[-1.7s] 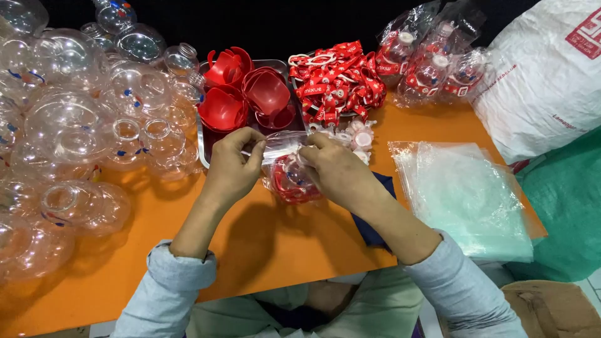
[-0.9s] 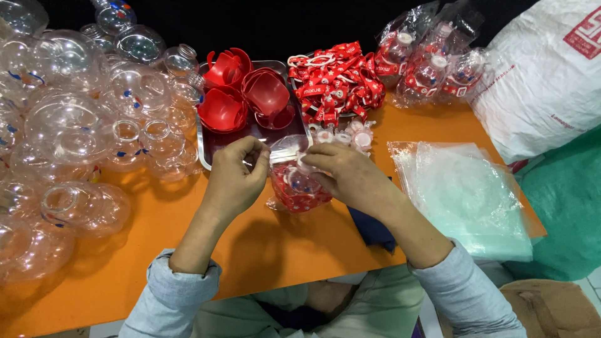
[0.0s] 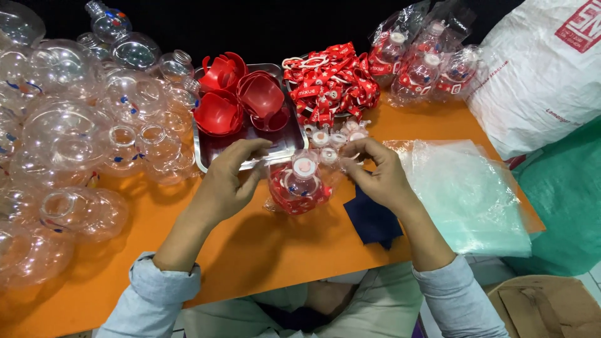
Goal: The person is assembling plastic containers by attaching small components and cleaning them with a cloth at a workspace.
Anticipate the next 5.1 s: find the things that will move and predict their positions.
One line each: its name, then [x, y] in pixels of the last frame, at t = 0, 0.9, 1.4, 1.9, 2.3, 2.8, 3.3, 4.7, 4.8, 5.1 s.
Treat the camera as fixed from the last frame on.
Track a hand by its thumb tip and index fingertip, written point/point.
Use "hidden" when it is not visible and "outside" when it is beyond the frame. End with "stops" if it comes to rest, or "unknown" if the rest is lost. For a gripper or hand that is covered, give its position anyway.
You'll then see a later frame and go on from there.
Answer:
bagged bottle with red base and white cap: [299, 183] [293, 184] [292, 185] [294, 188] [294, 189] [299, 187] [301, 183] [495, 50] [486, 50] [467, 48]
left hand: [262, 166]/[270, 146] [252, 172]/[267, 179] [266, 173]/[277, 172] [264, 181]/[270, 181] [265, 183]/[271, 187] [276, 190]/[274, 184] [280, 171]/[282, 167] [418, 106]/[421, 61] [417, 103]/[418, 58] [411, 99]/[408, 58]
right hand: [342, 163]/[343, 150] [344, 159]/[340, 172] [340, 159]/[334, 163] [343, 163]/[341, 174] [348, 168]/[339, 175] [335, 175]/[333, 176] [318, 169]/[322, 168] [401, 101]/[436, 69] [400, 100]/[431, 66] [400, 97]/[425, 67]

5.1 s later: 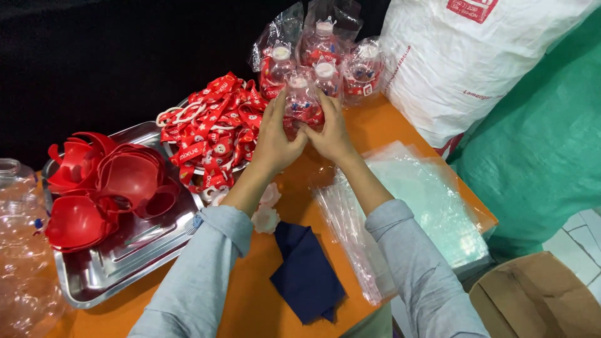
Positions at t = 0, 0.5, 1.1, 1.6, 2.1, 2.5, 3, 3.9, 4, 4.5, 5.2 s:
bagged bottle with red base and white cap: [302, 103] [304, 98] [300, 96] [245, 147] stops
left hand: [304, 134]/[285, 88] [300, 145]/[288, 87] [298, 136]/[279, 87] [306, 141]/[276, 82] [204, 224]/[183, 202] [181, 266]/[171, 256] [201, 269]/[192, 276] [194, 275]/[188, 293] [193, 275]/[190, 290] [187, 284]/[187, 285] outside
right hand: [300, 127]/[316, 87] [299, 123]/[322, 85] [306, 137]/[323, 104] [319, 140]/[328, 106] [289, 222]/[286, 201] [246, 272]/[256, 249] [259, 282]/[269, 267] [206, 297]/[217, 279] [207, 295]/[217, 276] [205, 296]/[220, 284] outside

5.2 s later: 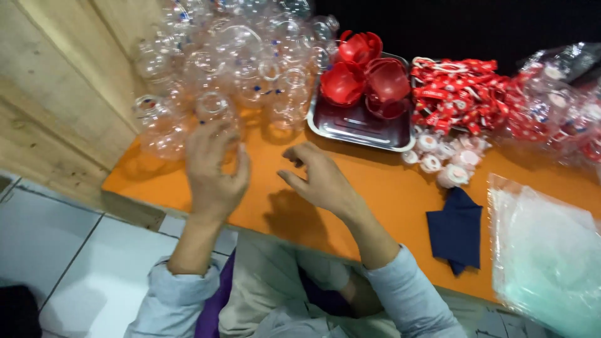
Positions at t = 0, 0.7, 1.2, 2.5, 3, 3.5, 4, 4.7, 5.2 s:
clear snowman-shaped plastic bottle: [236, 53] [236, 53] [242, 56] [249, 61] [350, 97] [385, 186] [375, 175] [378, 176] [393, 179]
navy blue cloth: [455, 232] [455, 232] [455, 232] [455, 232] [455, 232] [455, 232] [455, 232] [461, 223] [439, 216]
left hand: [241, 145]/[239, 138] [209, 116]/[193, 90] [227, 55]/[204, 30] [244, 59]/[219, 27] [347, 144]/[340, 93] [399, 207]/[397, 151] [395, 199]/[386, 145] [395, 209]/[389, 154] [406, 211]/[400, 164]
right hand: [283, 173]/[286, 155] [243, 121]/[256, 97] [255, 72]/[279, 46] [259, 74]/[284, 42] [378, 110]/[399, 86] [387, 204]/[413, 171] [384, 205]/[406, 179] [439, 209]/[475, 200] [473, 221]/[463, 209]

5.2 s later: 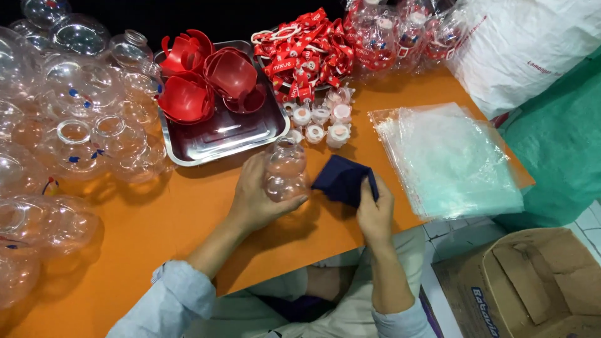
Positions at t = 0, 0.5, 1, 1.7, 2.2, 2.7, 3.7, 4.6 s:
clear snowman-shaped plastic bottle: [285, 172] [281, 166] [286, 173] [295, 183] [290, 178] [296, 206] [287, 178] [297, 171]
navy blue cloth: [346, 181] [306, 184] [296, 198] [319, 195] [308, 188] [314, 192] [322, 198] [323, 180]
left hand: [305, 202]/[277, 160] [292, 188]/[284, 157] [297, 196]/[287, 159] [306, 218]/[287, 159] [301, 216]/[271, 140] [310, 246]/[283, 152] [298, 211]/[263, 140] [295, 210]/[273, 146]
right hand: [367, 177]/[354, 170] [282, 212]/[297, 177] [284, 204]/[315, 168] [313, 200]/[310, 197] [288, 187]/[291, 172] [289, 182]/[289, 178] [312, 206]/[304, 179] [290, 183]/[301, 157]

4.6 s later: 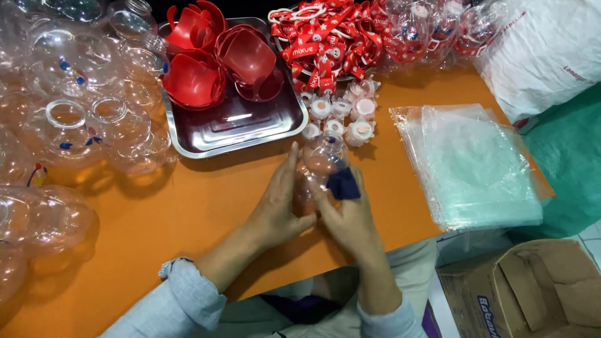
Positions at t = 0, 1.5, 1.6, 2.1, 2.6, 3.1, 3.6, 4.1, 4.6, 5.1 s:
clear snowman-shaped plastic bottle: [318, 174] [308, 164] [309, 164] [312, 170] [311, 164] [321, 183] [317, 177] [310, 173] [309, 182] [304, 182]
navy blue cloth: [343, 184] [309, 195] [319, 192] [325, 179] [308, 187] [350, 171] [347, 172] [335, 174] [328, 154] [316, 149]
left hand: [313, 216]/[295, 146] [312, 200]/[304, 162] [323, 212]/[308, 162] [318, 213]/[303, 167] [302, 188]/[304, 160] [329, 229]/[321, 177] [327, 220]/[312, 173] [321, 216]/[306, 172] [321, 227]/[310, 179] [326, 218]/[308, 183]
right hand: [312, 189]/[325, 160] [317, 193]/[328, 168] [334, 181]/[334, 166] [341, 170]/[331, 170] [300, 209]/[311, 180] [344, 171]/[323, 172] [344, 181]/[325, 177] [330, 195]/[325, 178] [326, 160]/[315, 157] [306, 162]/[306, 131]

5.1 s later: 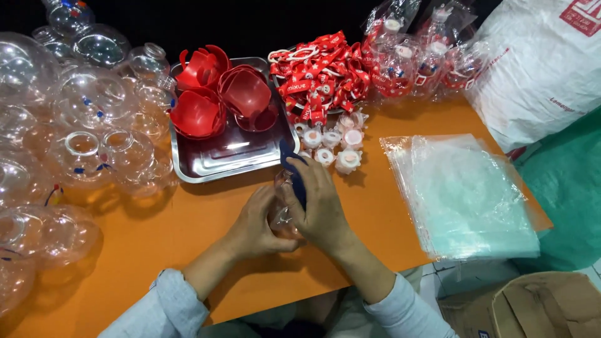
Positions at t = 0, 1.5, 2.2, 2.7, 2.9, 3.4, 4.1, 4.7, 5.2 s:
clear snowman-shaped plastic bottle: [286, 205] [297, 199] [306, 208] [300, 189] [296, 186] [300, 204] [303, 191] [310, 213] [296, 185]
navy blue cloth: [295, 175] [302, 224] [332, 213] [314, 212] [308, 210] [323, 209] [307, 210] [321, 226] [307, 211]
left hand: [307, 240]/[291, 206] [300, 226]/[295, 192] [305, 245]/[295, 199] [304, 217]/[292, 182] [293, 209]/[287, 178] [307, 245]/[295, 180] [298, 224]/[297, 188] [311, 255]/[304, 198] [288, 213]/[287, 196]
right hand: [285, 187]/[287, 158] [297, 214]/[306, 188] [332, 198]/[340, 181] [296, 223]/[316, 195] [288, 232]/[294, 205] [292, 235]/[323, 198] [298, 247]/[292, 218] [331, 219]/[328, 198] [283, 223]/[295, 201]

